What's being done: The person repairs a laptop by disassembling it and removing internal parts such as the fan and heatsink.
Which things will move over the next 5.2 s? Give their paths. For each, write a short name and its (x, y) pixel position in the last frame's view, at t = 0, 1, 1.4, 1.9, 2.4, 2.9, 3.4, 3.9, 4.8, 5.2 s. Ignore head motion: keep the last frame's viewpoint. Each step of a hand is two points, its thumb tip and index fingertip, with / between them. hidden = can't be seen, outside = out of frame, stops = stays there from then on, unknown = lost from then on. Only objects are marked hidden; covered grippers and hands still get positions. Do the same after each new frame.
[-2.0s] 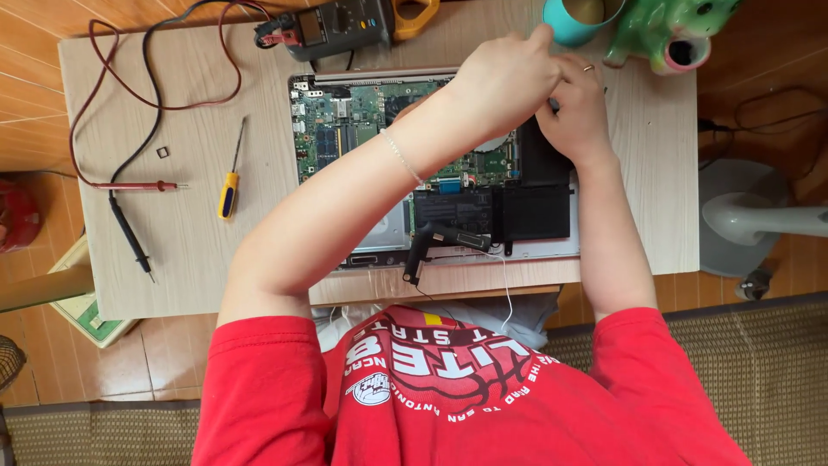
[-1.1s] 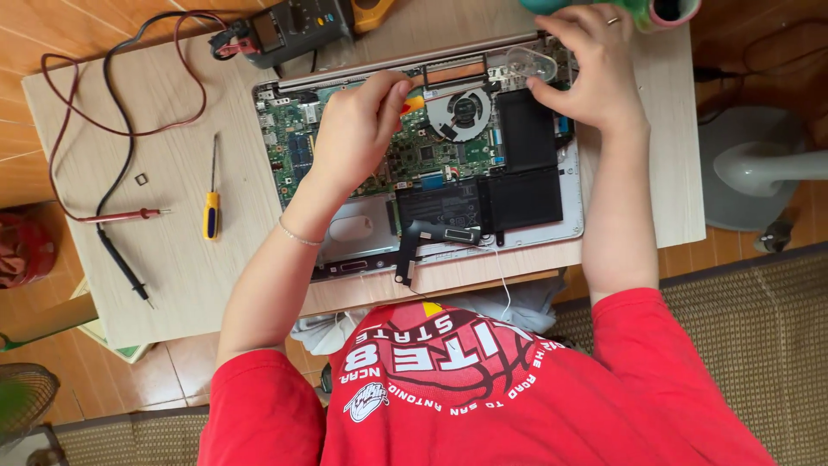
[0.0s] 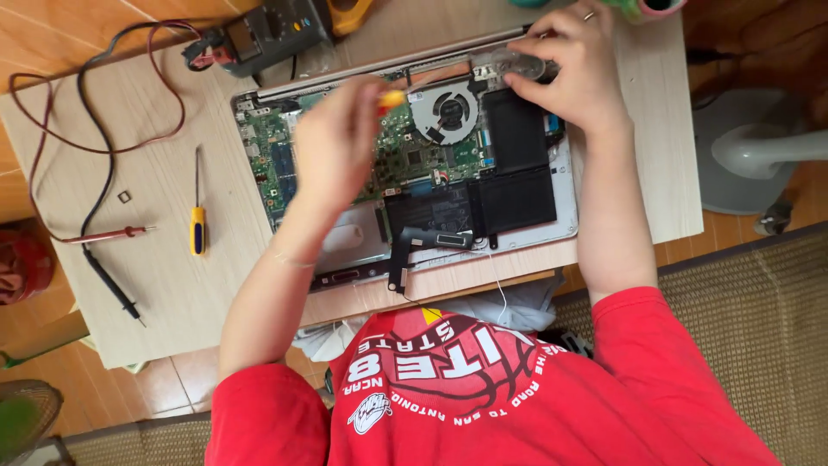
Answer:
red and yellow screwdriver: (392, 98) (282, 114) (293, 115) (284, 110) (258, 117) (259, 143) (273, 138) hidden hidden hidden
small clear plastic container: (525, 66) (501, 55) (509, 50) stops
left hand: (372, 84)/(378, 85) (254, 110)/(270, 105) (295, 120)/(285, 106) (284, 115)/(279, 102) (257, 125)/(248, 104) (262, 160)/(273, 142) (274, 157)/(276, 146) (354, 135)/(351, 119) (340, 134)/(353, 89) (337, 138)/(347, 112)
right hand: (518, 77)/(521, 51) (513, 78)/(511, 45) (463, 85)/(453, 68) (386, 177)/(377, 163) (380, 171)/(357, 154) (371, 180)/(349, 151) (371, 181)/(348, 151) (380, 189)/(364, 160) (378, 180)/(365, 157) (376, 180)/(362, 156)

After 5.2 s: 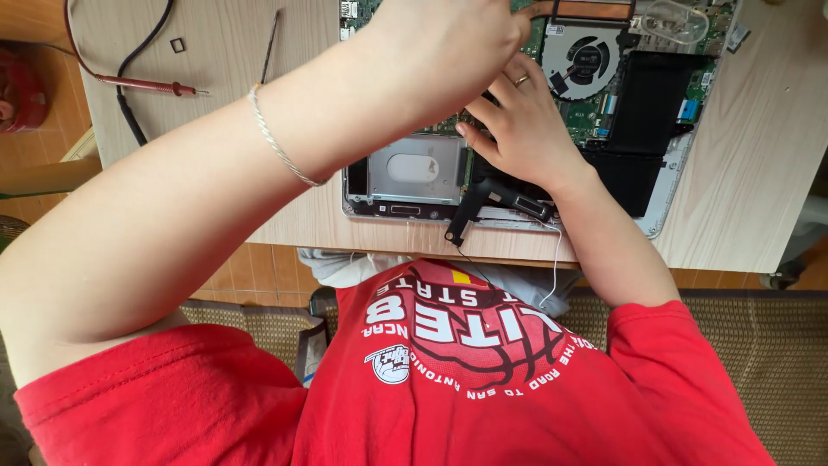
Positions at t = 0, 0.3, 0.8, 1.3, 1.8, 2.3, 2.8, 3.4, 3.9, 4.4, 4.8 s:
red and yellow screwdriver: hidden hidden hidden hidden hidden hidden hidden outside outside (614, 5) (409, 114)
left hand: (461, 64)/(489, 36) (455, 27)/(462, 23) (472, 43)/(486, 27) (467, 55)/(480, 33) (466, 46)/(466, 29) (469, 51)/(467, 41) (444, 54)/(446, 38) (606, 6)/outside outside (608, 12)/outside (407, 124)/(409, 105)

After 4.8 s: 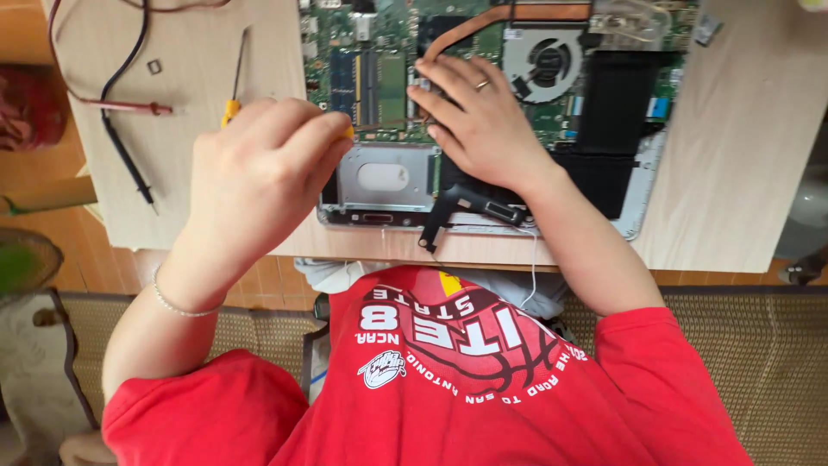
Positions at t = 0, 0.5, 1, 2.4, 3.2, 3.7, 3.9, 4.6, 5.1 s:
red and yellow screwdriver: (348, 131) (346, 143) hidden hidden hidden hidden hidden hidden (378, 125)
left hand: (349, 140)/(346, 122) (338, 164)/(351, 137) (356, 168)/(361, 146) (404, 138)/(404, 123) (397, 142)/(398, 125) (412, 142)/(407, 132) (390, 134)/(389, 124) (384, 134)/(382, 125) (379, 124)/(327, 134)
right hand: (433, 131)/(413, 93) (432, 133)/(408, 99) (431, 135)/(409, 99) (449, 120)/(422, 88) (445, 117)/(430, 94) stops

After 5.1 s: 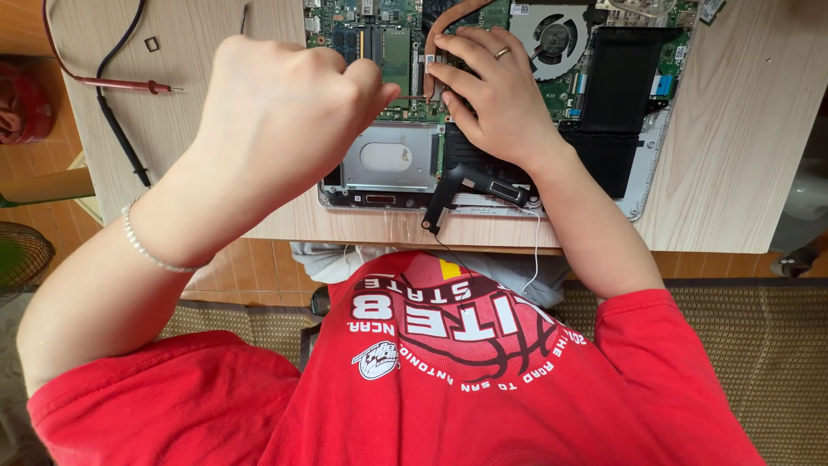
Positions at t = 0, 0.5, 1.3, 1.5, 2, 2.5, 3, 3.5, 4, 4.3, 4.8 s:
red and yellow screwdriver: (391, 97) outside outside (390, 32) (382, 110) (392, 109) hidden hidden hidden hidden hidden
left hand: (391, 96)/(339, 105) outside outside (387, 43)/(382, 31) (374, 138)/(394, 105) (385, 136)/(402, 104) (432, 135)/(427, 122) (443, 122)/(439, 109) (449, 118)/(444, 110) (441, 110)/(437, 104) (457, 115)/(460, 100)
right hand: (448, 97)/(436, 71) (448, 103)/(438, 68) (445, 108)/(437, 79) (461, 93)/(445, 64) (455, 96)/(453, 65) (456, 102)/(453, 65) (457, 98)/(452, 65) (459, 90)/(456, 67) (461, 90)/(454, 65) (461, 90)/(454, 62) (454, 92)/(450, 53)

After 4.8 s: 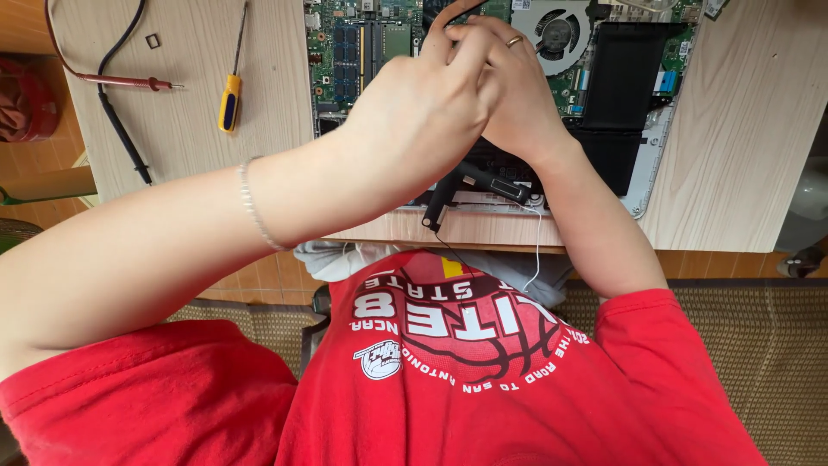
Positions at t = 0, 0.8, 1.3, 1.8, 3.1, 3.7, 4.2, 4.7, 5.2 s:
red and yellow screwdriver: hidden hidden hidden hidden outside (379, 57) (375, 40) (397, 29) hidden
left hand: (453, 110)/(455, 95) (455, 117)/(451, 103) (448, 129)/(442, 117) (414, 112)/(410, 103) outside (378, 66)/(369, 48) (371, 57)/(376, 48) (390, 45)/(384, 41) (398, 25)/(392, 16)
right hand: (450, 87)/(447, 47) (450, 92)/(443, 56) (454, 90)/(444, 60) (456, 91)/(444, 57) (454, 95)/(452, 67) (449, 87)/(465, 37) (451, 91)/(459, 50) stops

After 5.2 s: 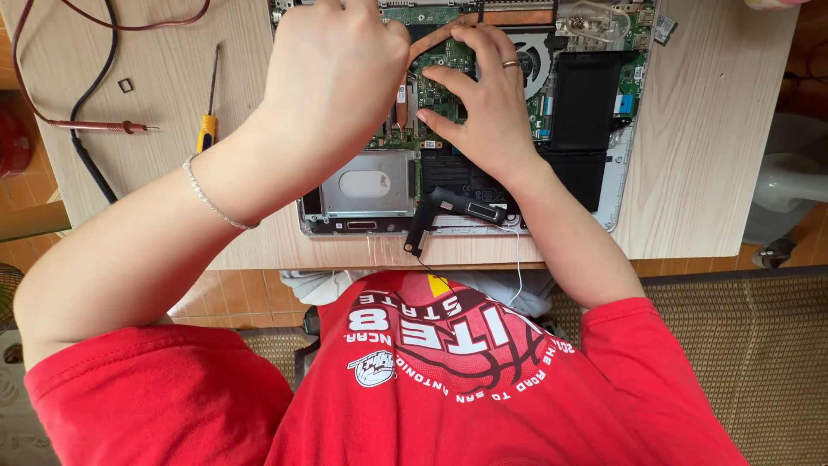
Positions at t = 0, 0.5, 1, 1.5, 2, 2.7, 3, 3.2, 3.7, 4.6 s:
left hand: (371, 61)/(366, 53) (374, 66)/(366, 59) (373, 67)/(368, 57) (408, 87)/(408, 59) (423, 64)/(433, 45) (423, 72)/(435, 46) (415, 77)/(434, 45) (408, 41)/(409, 30) (413, 55)/(425, 27) (400, 83)/(411, 53)

